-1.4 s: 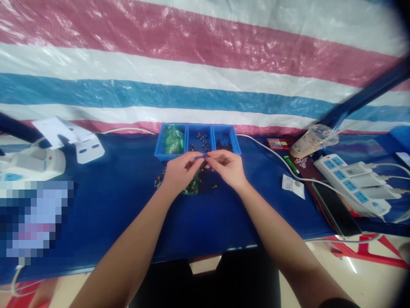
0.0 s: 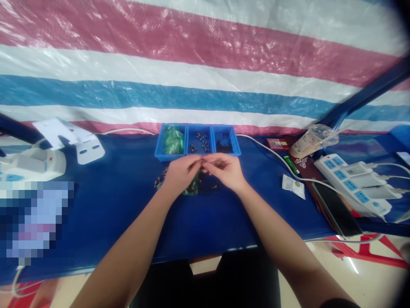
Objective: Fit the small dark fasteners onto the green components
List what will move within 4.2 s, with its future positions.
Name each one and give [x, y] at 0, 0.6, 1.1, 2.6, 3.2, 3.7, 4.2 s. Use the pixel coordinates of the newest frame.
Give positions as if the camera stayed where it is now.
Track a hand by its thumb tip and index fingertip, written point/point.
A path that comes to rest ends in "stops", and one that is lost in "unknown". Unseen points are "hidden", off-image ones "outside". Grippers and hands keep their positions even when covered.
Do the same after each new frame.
small dark fastener: [203, 159] [227, 145] hidden hidden hidden hidden hidden
small dark fastener: hidden hidden [216, 160] [208, 159] stops
right hand: [204, 166]/[204, 161] [230, 142]/[231, 141] [221, 162]/[218, 162] [209, 160]/[210, 158] [207, 159]/[208, 157] [208, 159]/[207, 157] [210, 157]/[208, 157]

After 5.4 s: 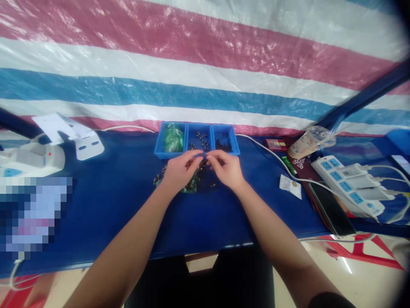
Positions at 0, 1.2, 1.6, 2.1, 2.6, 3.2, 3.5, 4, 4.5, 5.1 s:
small dark fastener: [205, 155] [203, 154] [204, 155] [205, 155] [204, 155] [204, 155] [205, 156] [209, 154] [213, 152] [226, 141]
right hand: [209, 157]/[206, 157] [207, 159]/[205, 156] [208, 158]/[205, 159] [208, 158]/[205, 157] [207, 159]/[205, 154] [207, 159]/[205, 157] [205, 161]/[202, 159] [206, 160]/[204, 157] [214, 150]/[214, 150] [227, 143]/[225, 142]

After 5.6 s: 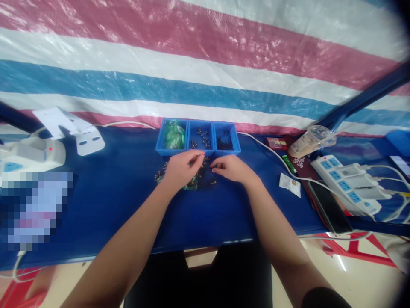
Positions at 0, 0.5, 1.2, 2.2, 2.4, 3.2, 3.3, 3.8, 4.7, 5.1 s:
small dark fastener: [211, 168] [208, 157] [208, 153] stops
right hand: [215, 170]/[211, 169] [212, 160]/[210, 159] [210, 156]/[210, 152] [208, 158]/[208, 154] stops

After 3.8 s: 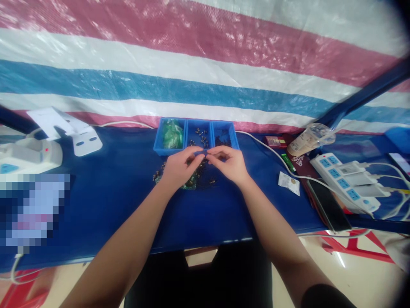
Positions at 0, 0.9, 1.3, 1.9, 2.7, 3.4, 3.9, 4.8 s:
small dark fastener: [206, 152] [205, 152] [204, 152] [205, 153] [206, 151] [205, 151] [231, 138] hidden
right hand: [207, 158]/[208, 154] [207, 157]/[207, 153] [207, 159]/[206, 152] [207, 158]/[206, 153] [208, 154]/[208, 151] [209, 154]/[208, 151] [232, 138]/[232, 137] [211, 171]/[208, 170]

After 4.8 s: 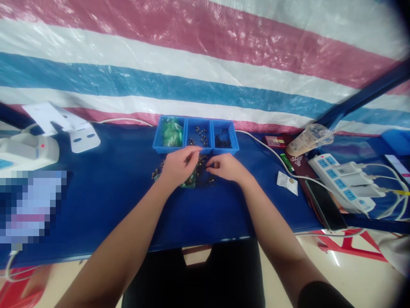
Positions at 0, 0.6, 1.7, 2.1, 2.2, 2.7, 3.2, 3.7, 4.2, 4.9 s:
small dark fastener: [206, 168] [210, 154] [204, 150] stops
right hand: [210, 170]/[207, 169] [211, 153]/[212, 149] [206, 156]/[207, 150] stops

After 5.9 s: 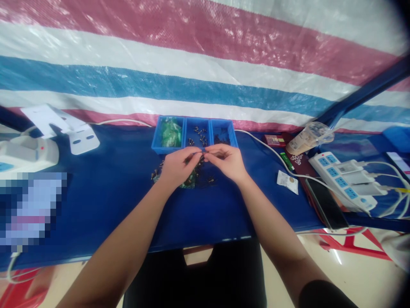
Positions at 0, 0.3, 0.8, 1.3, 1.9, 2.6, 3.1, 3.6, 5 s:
small dark fastener: [204, 151] [203, 152] [202, 151] [203, 151] [201, 153] [218, 142] hidden hidden hidden
small dark fastener: hidden hidden hidden hidden hidden hidden hidden [208, 161] [207, 150]
right hand: [205, 157]/[205, 151] [205, 158]/[203, 153] [204, 156]/[203, 152] [204, 157]/[205, 149] [202, 158]/[202, 155] [218, 146]/[217, 147] [209, 162]/[202, 157] [212, 161]/[209, 160] [210, 149]/[209, 150]

